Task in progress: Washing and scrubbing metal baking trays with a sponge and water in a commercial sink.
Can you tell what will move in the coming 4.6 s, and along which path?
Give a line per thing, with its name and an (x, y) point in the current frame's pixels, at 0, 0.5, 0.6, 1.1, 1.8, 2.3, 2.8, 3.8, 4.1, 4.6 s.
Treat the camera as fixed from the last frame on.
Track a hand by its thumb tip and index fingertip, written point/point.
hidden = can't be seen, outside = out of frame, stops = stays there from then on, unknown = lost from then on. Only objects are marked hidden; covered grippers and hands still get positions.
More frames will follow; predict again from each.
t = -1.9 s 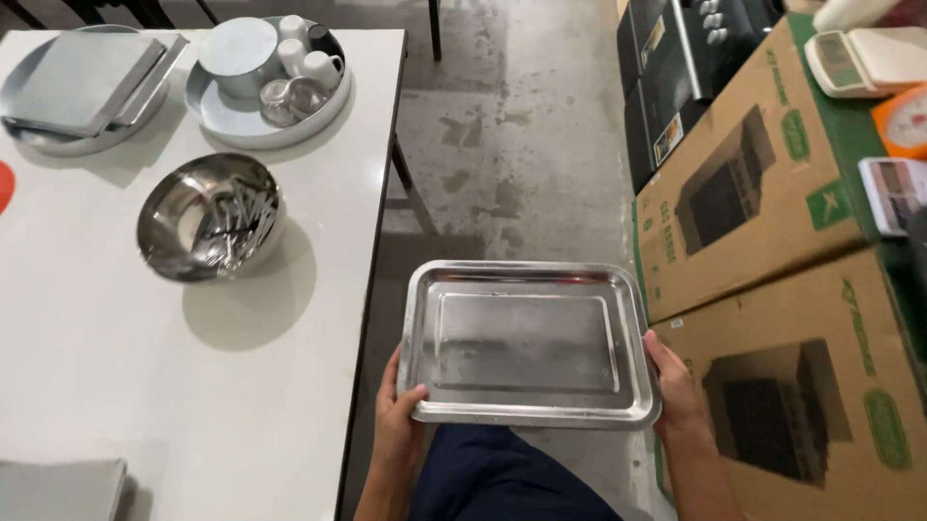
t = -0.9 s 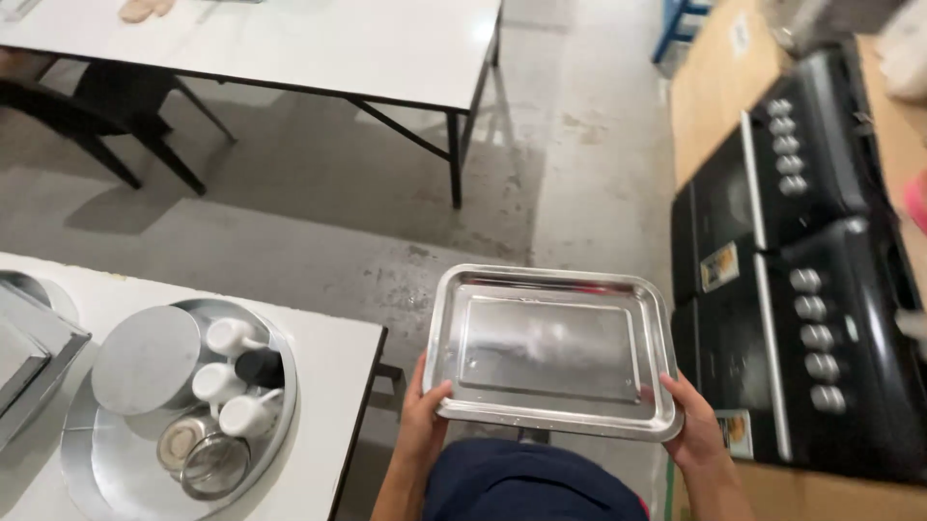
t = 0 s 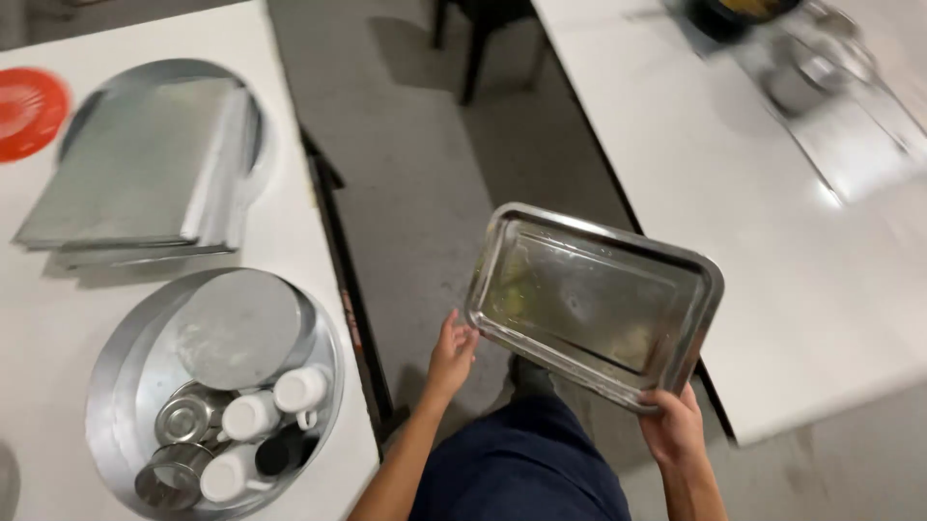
small shiny steel tray: (591, 305) (405, 52) (340, 10) (127, 33) (138, 81) (185, 158) hidden hidden hidden hidden
left hand: (476, 336)/(457, 313) (413, 262)/(415, 261) (396, 264)/(401, 263) (329, 277)/(336, 273) (398, 272)/(397, 277) (497, 413)/(487, 413) outside outside outside outside
right hand: (649, 401)/(654, 369) (488, 102)/(466, 80) (431, 62)/(396, 29) (193, 81)/(146, 73) (214, 156)/(174, 150) (295, 371)/(237, 385) outside outside outside outside

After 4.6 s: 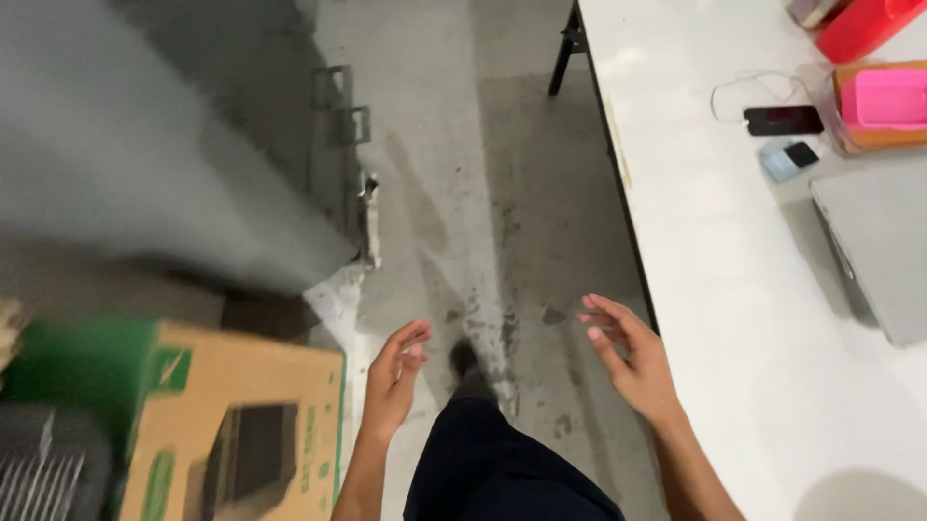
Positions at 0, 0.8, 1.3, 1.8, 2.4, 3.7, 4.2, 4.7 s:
left hand: (420, 351)/(421, 324) outside outside outside outside outside outside outside
right hand: (590, 336)/(589, 301) outside outside outside outside outside outside outside

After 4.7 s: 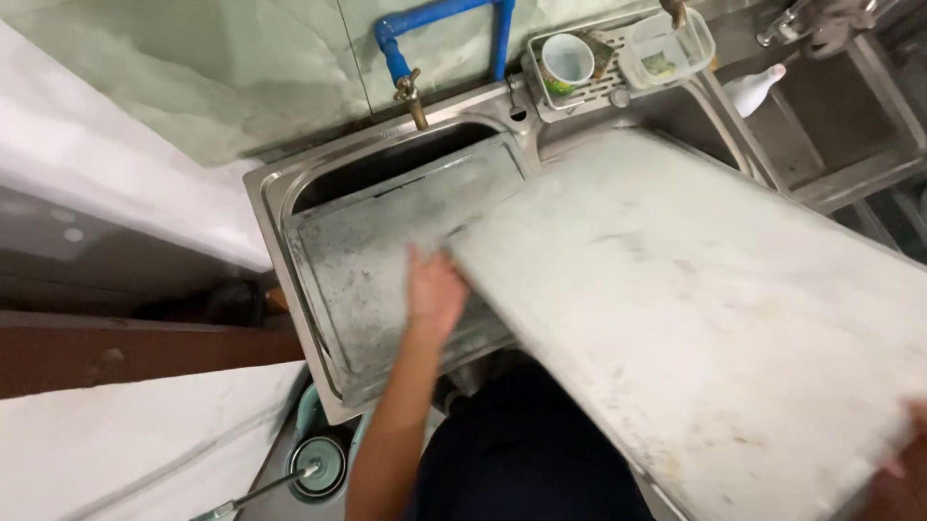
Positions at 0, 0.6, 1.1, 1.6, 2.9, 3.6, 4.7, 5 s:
large aluminium baking sheet: (695, 326) (449, 231) (439, 216) (431, 222) (440, 222) (434, 218) (463, 234) (483, 235)
left hand: (406, 243)/(438, 253) (313, 348)/(310, 339) (335, 277)/(325, 288) (406, 91)/(401, 110) (424, 130)/(432, 147) (351, 249)/(314, 241) (318, 260)/(311, 246) (336, 248)/(333, 237)
right hand: (880, 443)/(894, 418) (578, 179)/(575, 165) (545, 165)/(551, 153) (525, 200)/(536, 164) (450, 125)/(451, 145) (549, 182)/(552, 181) (587, 193)/(586, 194) (611, 206)/(608, 205)

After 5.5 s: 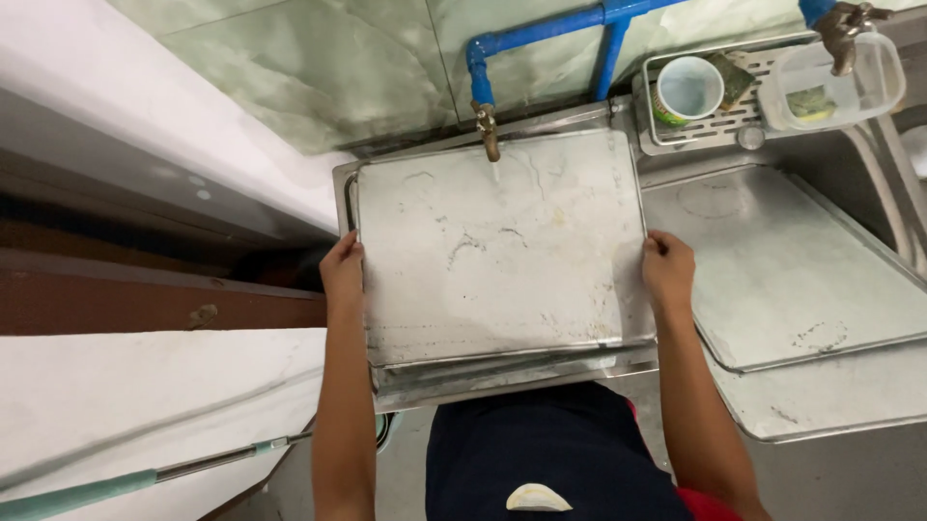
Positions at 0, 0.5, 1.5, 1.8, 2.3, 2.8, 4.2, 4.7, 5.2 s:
large aluminium baking sheet: (503, 246) (446, 233) (510, 266) (591, 225) (829, 188) (761, 310) (431, 268) (529, 217) (618, 196)
left hand: (357, 245)/(353, 232) (305, 248)/(298, 236) (369, 280)/(362, 262) (433, 230)/(432, 215) (570, 174)/(567, 165) (495, 216)/(528, 235) (299, 320)/(274, 293) (394, 252)/(382, 231) (454, 204)/(448, 181)
right hand: (649, 243)/(647, 235) (592, 207)/(591, 198) (659, 237)/(666, 229) (772, 230)/(780, 218) unknown

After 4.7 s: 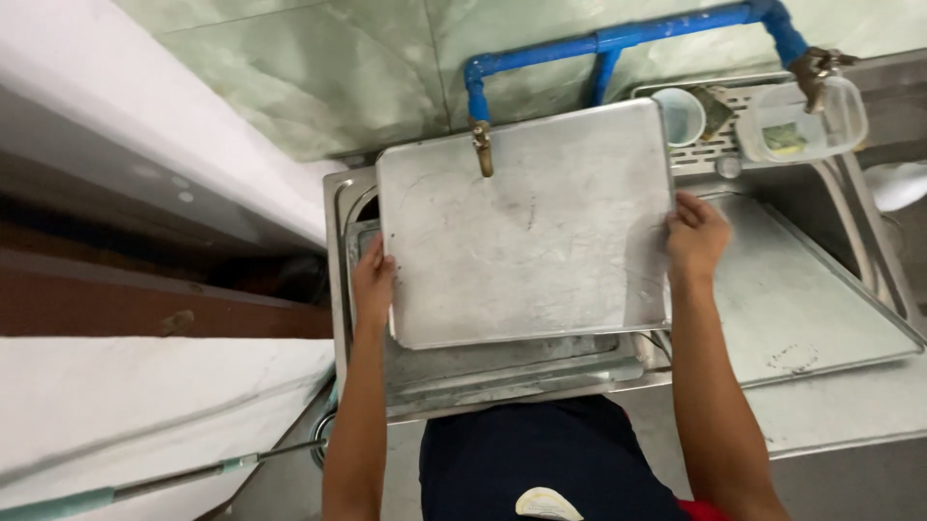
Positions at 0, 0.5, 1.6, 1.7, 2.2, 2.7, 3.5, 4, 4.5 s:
large aluminium baking sheet: (527, 226) (614, 208) (608, 222) (619, 230) (618, 250) (618, 255) (757, 288) (593, 493) (493, 338)
left hand: (392, 255)/(380, 234) (453, 210)/(448, 188) (449, 222)/(444, 227) (476, 183)/(452, 171) (475, 135)/(480, 140) (480, 155)/(476, 145) (505, 286)/(516, 295) (480, 442)/(497, 413) (383, 349)/(393, 344)
right hand: (671, 217)/(679, 193) (775, 234)/(791, 215) (782, 210)/(787, 197) (792, 227)/(799, 211) (791, 249)/(795, 240) (792, 265)/(797, 253) outside outside outside/(459, 518)

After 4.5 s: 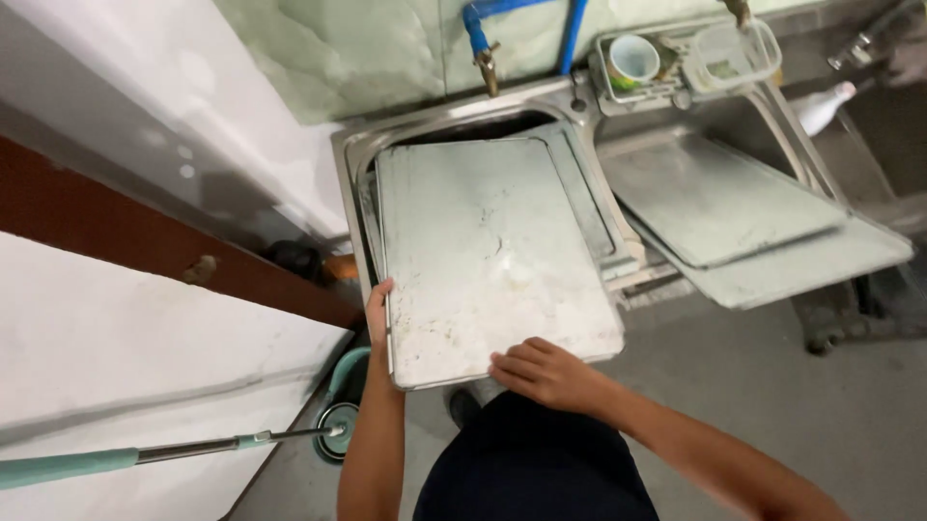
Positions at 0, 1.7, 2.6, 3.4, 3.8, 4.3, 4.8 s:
large aluminium baking sheet: (492, 260) (459, 261) (462, 234) (470, 230) (479, 218) (475, 217) (475, 225)
yellow-green sponge: hidden hidden hidden (547, 219) (522, 223) (484, 263) (480, 248)
left hand: (393, 280)/(401, 279) (338, 412)/(359, 390) (417, 359)/(403, 362) (394, 335)/(381, 328) (399, 299)/(382, 317) (419, 316)/(372, 316) (463, 327)/(463, 342)
right hand: (501, 380)/(491, 374) (740, 83)/(734, 66) unknown

